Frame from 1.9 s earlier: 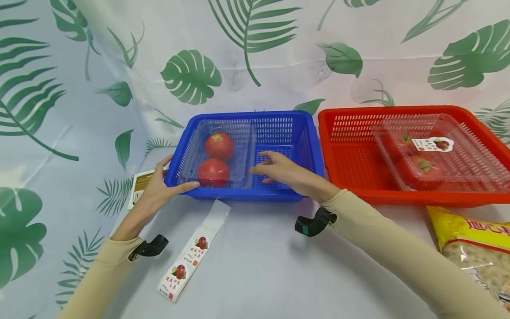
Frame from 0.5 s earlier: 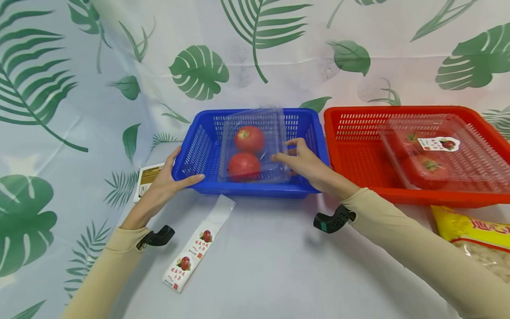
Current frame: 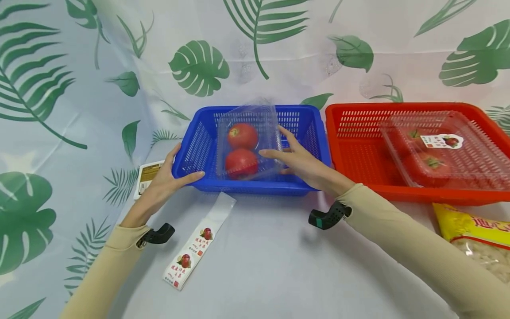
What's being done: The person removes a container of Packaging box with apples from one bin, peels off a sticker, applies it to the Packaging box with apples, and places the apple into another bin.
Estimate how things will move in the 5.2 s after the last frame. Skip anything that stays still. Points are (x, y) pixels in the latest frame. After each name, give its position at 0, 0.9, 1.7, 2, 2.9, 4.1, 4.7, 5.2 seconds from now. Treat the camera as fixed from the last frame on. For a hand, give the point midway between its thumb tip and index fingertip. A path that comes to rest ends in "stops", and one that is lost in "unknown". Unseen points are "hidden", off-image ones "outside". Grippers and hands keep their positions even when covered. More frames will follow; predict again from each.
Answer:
clear plastic box of apples: (249, 144) (266, 131) (296, 236) (305, 251) (305, 256) (304, 240) stops
right hand: (281, 139) (308, 124) (353, 191) (361, 209) (364, 216) (359, 213) stops

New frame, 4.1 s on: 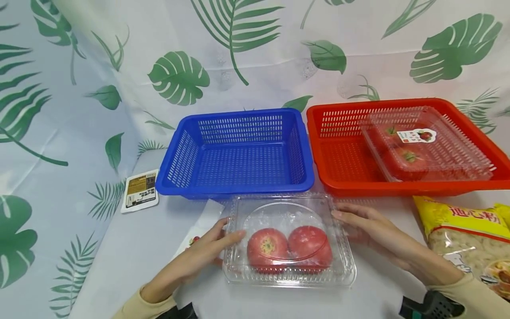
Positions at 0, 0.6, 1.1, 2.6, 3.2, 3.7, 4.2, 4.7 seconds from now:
white sticker backing strip: (199, 230) (199, 230) (187, 250) (199, 222) (247, 222) (254, 215) (256, 216) (252, 227)
apple label sticker: (194, 242) (194, 242) (190, 249) (212, 221) (256, 203) (262, 206) (262, 208) (274, 200)
left hand: (248, 223) (187, 230) (194, 248) (230, 233) (275, 219) (272, 213) (274, 215) (263, 231)
right hand: (343, 211) (343, 210) (344, 210) (312, 237) (274, 222) (280, 216) (282, 210) (296, 192)

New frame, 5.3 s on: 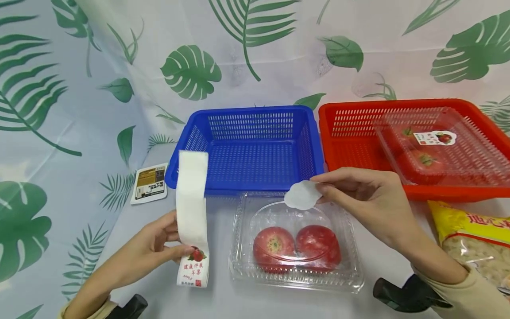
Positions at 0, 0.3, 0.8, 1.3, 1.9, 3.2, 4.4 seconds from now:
white sticker backing strip: (192, 219) (190, 253) (191, 249) (201, 228) stops
apple label sticker: (304, 195) (312, 199) (312, 206) (302, 206) (288, 217) (293, 238) (292, 235)
left hand: (204, 226) (199, 257) (196, 256) (220, 218) (286, 216) (294, 232) (292, 216)
right hand: (329, 185) (335, 188) (334, 196) (320, 199) (300, 231) (303, 233) (299, 214)

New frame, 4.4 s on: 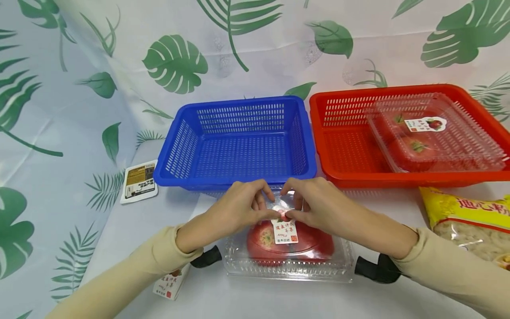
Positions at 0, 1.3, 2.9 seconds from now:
clear plastic box of apples: (288, 236) (288, 236) (296, 258)
apple label sticker: (284, 229) (283, 226) (290, 257)
left hand: (285, 210) (284, 261) (255, 230)
right hand: (291, 207) (303, 255) (342, 215)

